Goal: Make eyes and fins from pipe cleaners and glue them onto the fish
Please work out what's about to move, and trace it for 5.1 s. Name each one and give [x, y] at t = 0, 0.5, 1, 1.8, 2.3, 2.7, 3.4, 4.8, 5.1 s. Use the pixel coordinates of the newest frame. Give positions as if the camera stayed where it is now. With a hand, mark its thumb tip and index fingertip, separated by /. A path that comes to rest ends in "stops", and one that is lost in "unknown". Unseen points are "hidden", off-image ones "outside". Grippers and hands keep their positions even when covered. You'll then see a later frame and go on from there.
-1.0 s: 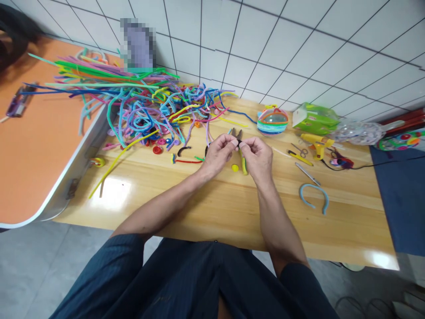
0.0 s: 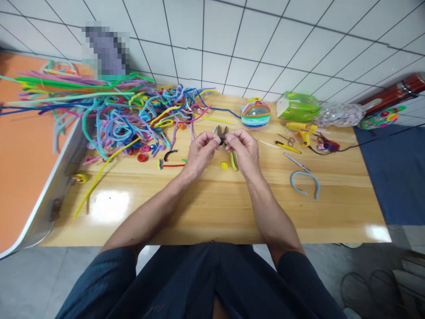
small black pipe cleaner coil: [222, 140] [221, 140] [223, 140] [227, 144] [239, 159] [233, 171] [226, 170] [227, 174] [227, 175]
left hand: [223, 139]/[218, 142] [223, 137]/[217, 142] [223, 136]/[219, 143] [231, 142]/[224, 147] [244, 161]/[234, 162] [238, 174]/[228, 173] [227, 169]/[223, 172] [229, 174]/[224, 176] [229, 171]/[223, 175]
right hand: [226, 134]/[226, 138] [221, 137]/[224, 142] [221, 135]/[225, 142] [228, 142]/[227, 149] [241, 156]/[240, 161] [236, 170]/[234, 174] [231, 171]/[231, 166] [229, 172]/[228, 175] [227, 171]/[228, 173]

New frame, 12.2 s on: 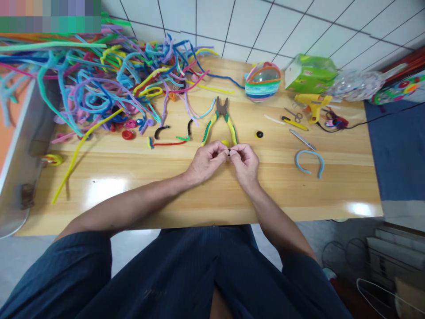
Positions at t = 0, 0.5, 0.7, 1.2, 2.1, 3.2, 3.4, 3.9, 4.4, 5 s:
small black pipe cleaner coil: [229, 152] [231, 154] [232, 151] [230, 150] [229, 151] [236, 128] [233, 126] [230, 130] stops
yellow hot glue gun: [313, 103] [313, 103] [313, 103] [313, 103] [313, 103] [315, 102] [316, 100] [279, 116] [271, 118] [268, 121]
left hand: [229, 152]/[225, 158] [233, 152]/[227, 158] [232, 148]/[227, 156] [232, 149]/[227, 157] [230, 153]/[227, 157] [237, 127]/[229, 133] [231, 127]/[226, 132] [226, 130]/[224, 135] [225, 133]/[224, 135] [224, 133]/[222, 133]
right hand: [231, 150]/[231, 153] [232, 150]/[231, 154] [238, 147]/[234, 149] [230, 149]/[229, 148] [232, 148]/[230, 152] [307, 113]/[315, 108] [313, 112]/[320, 107] [260, 124]/[272, 124] [260, 128]/[265, 127] [259, 130]/[261, 127]

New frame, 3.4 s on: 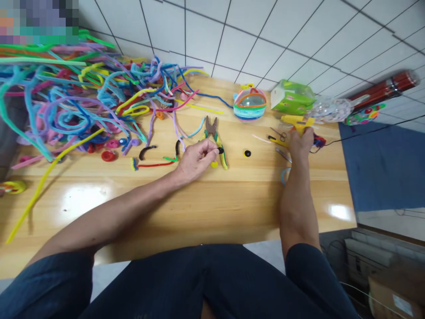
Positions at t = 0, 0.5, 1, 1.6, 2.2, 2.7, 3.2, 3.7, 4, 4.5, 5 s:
yellow hot glue gun: [298, 122] [265, 139] [258, 139] [255, 141] stops
right hand: [296, 133]/[302, 129] [247, 145]/[259, 146] [247, 148]/[253, 147] [247, 149]/[249, 147] [247, 151]/[249, 148] [248, 151]/[249, 148] [247, 151]/[247, 149] stops

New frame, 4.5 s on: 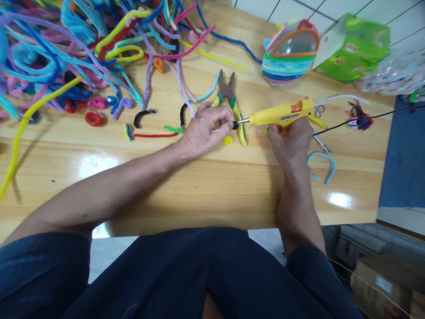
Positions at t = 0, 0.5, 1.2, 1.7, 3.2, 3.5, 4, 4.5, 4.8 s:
small black pipe cleaner coil: [235, 125] [235, 124] [235, 124] [236, 125] hidden hidden hidden [325, 60] [327, 62]
yellow hot glue gun: [282, 114] [283, 114] [320, 97] [341, 88] [413, 69] stops

